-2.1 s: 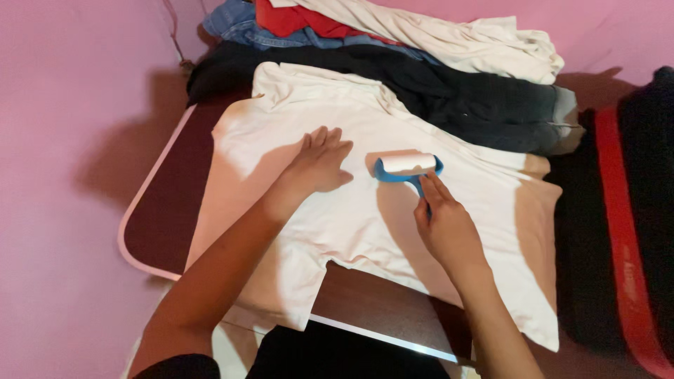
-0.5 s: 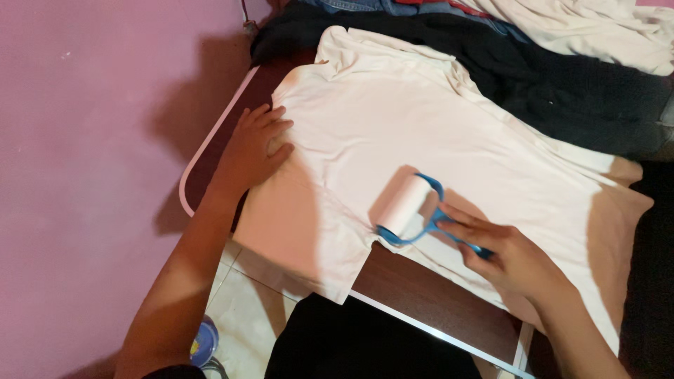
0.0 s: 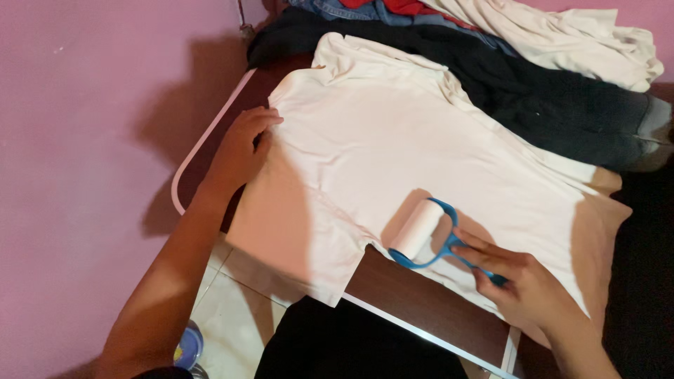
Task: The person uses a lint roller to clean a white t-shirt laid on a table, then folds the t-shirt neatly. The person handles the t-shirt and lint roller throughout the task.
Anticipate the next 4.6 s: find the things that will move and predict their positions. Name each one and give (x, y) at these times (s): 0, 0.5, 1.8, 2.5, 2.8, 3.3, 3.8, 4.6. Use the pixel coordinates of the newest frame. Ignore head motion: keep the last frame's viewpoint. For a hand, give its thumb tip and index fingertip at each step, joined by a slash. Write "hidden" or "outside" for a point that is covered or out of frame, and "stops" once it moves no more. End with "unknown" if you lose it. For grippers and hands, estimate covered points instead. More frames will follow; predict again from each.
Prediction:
blue lint roller: (432, 237) (294, 138) (299, 86) (506, 289) (518, 259) (530, 147) (505, 248) (495, 177)
left hand: (270, 132)/(278, 121) (241, 130)/(251, 97) (265, 137)/(263, 98) (401, 170)/(416, 150) (473, 139)/(484, 124) (471, 128)/(486, 114) (459, 128)/(474, 120) (442, 129)/(443, 119)
right hand: (473, 278)/(452, 253) (334, 162)/(312, 142) (317, 114)/(308, 91) (526, 345)/(523, 301) (514, 308)/(528, 275) (507, 184)/(528, 161) (504, 296)/(515, 267) (489, 219)/(500, 194)

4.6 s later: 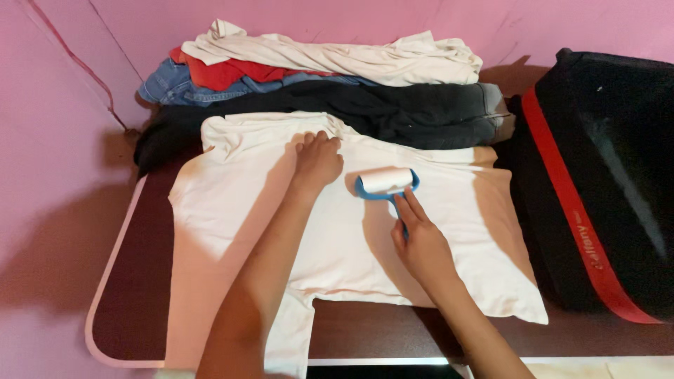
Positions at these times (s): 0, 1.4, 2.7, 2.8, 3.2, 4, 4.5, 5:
blue lint roller: (389, 187) (424, 243) (450, 256) (451, 269) (409, 167) (453, 268) (379, 169) (457, 251)
left hand: (338, 159)/(336, 149) (351, 188)/(358, 162) (378, 186)/(373, 159) (373, 182)/(368, 157) (365, 183)/(359, 156) (358, 172)/(356, 153) (356, 163)/(346, 148) (364, 178)/(356, 156)
right hand: (399, 224)/(399, 200) (453, 286)/(440, 251) (461, 305)/(460, 266) (468, 318)/(464, 277) (415, 202)/(418, 175) (480, 314)/(470, 277) (399, 194)/(388, 171) (486, 292)/(471, 258)

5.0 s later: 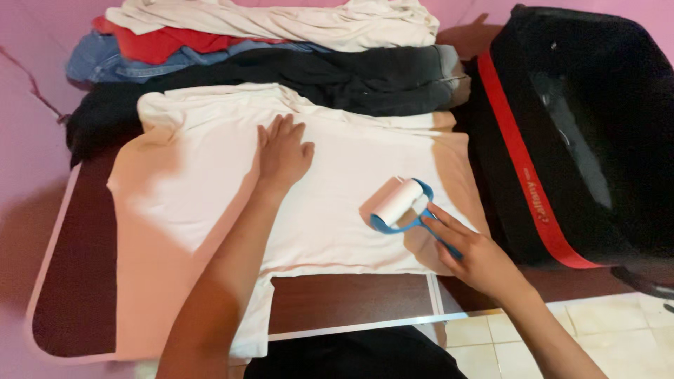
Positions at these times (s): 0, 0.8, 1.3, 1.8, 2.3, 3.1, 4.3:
blue lint roller: (406, 210) (425, 123) (441, 179) (451, 212) (437, 135) (453, 152) (454, 225)
left hand: (312, 146)/(302, 123) (379, 149)/(382, 116) (385, 154)/(387, 128) (385, 153)/(386, 129) (384, 154)/(385, 130) (405, 161)/(411, 129) (268, 177)/(254, 145)
right hand: (437, 247)/(420, 215) (425, 159)/(432, 133) (445, 224)/(453, 191) (459, 256)/(465, 222) (439, 170)/(446, 141) (456, 184)/(464, 164) (468, 271)/(472, 235)

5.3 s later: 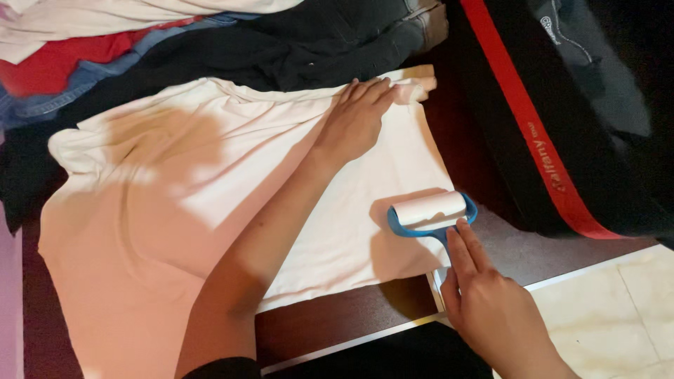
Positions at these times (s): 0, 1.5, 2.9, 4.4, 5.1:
blue lint roller: (434, 219) (347, 259) (283, 256) (184, 272) (103, 303)
white t-shirt: (253, 200) (239, 212) (160, 248) (112, 254) (84, 274)
left hand: (371, 113)/(396, 87) (221, 300)/(184, 249) (172, 343)/(169, 314) (27, 336)/outside (8, 348)/outside
right hand: (452, 276)/(456, 230) (400, 287)/(373, 262) (335, 264)/(305, 257) (237, 279)/(203, 266) (164, 302)/(128, 294)

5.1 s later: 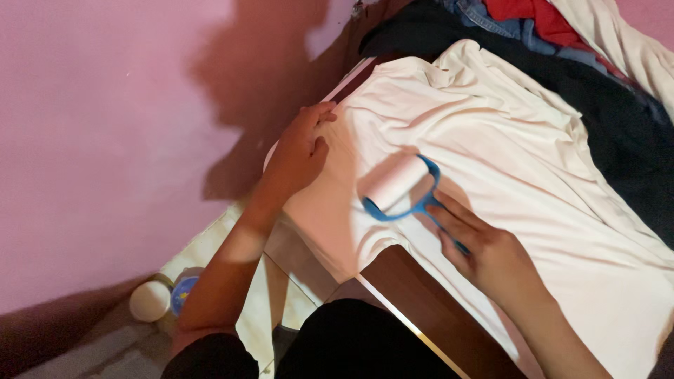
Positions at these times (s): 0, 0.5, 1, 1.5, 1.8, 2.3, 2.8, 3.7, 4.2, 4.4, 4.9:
blue lint roller: (406, 194) (451, 241) (518, 219) (584, 297) (546, 299) (455, 201) (426, 161) (422, 156) (457, 236) (469, 265) (423, 150)
white t-shirt: (463, 184) (509, 197) (536, 218) (594, 273) (576, 275) (550, 224) stops
left hand: (318, 141)/(329, 106) (331, 144)/(338, 134) (417, 138)/(407, 87) (515, 180)/(511, 134) (439, 172)/(446, 123) (359, 182)/(374, 141) (366, 179)/(387, 136) (362, 178)/(387, 134) (362, 174)/(385, 133) (362, 172)/(386, 134) (357, 174)/(380, 126)
right hand: (439, 240)/(432, 211) (490, 289)/(478, 257) (539, 265)/(546, 237) (597, 352)/(616, 327) (566, 357)/(566, 334) (487, 245)/(481, 216) (452, 206)/(447, 174) (442, 200)/(441, 167) (472, 290)/(478, 255) (479, 324)/(487, 287) (426, 199)/(433, 164)

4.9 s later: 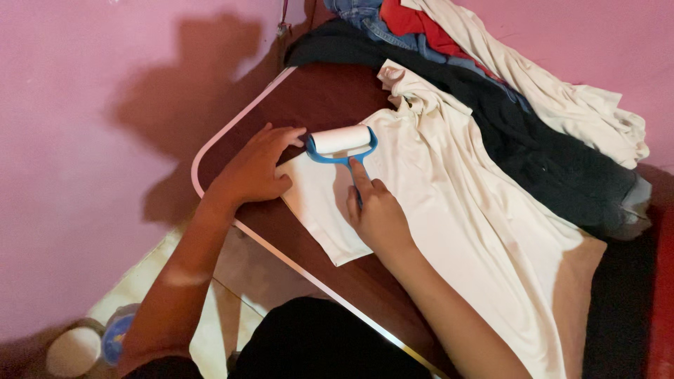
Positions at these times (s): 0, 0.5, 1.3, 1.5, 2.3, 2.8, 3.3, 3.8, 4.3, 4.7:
blue lint roller: (343, 148) (389, 245) (327, 194) (369, 239) (606, 354) (608, 354) (598, 311) (611, 286) (589, 281) (589, 281)
white t-shirt: (442, 205) (442, 205) (442, 205) (442, 205) (526, 280) (534, 287) (493, 277) (483, 265) (456, 260) (424, 247)
left hand: (287, 176)/(303, 130) (286, 173)/(307, 138) (297, 178)/(306, 152) (295, 177)/(305, 155) (551, 278)/(567, 258) (519, 254)/(535, 232) (469, 238)/(484, 215) (472, 233)/(481, 218) (372, 167)/(369, 150) (291, 200)/(273, 171)
right hand: (351, 193)/(353, 160) (423, 293)/(405, 250) (359, 236)/(342, 201) (404, 286)/(383, 243) outside outside (578, 352)/(620, 338) (585, 317)/(636, 305) (487, 318)/(502, 284) (484, 320)/(492, 293)

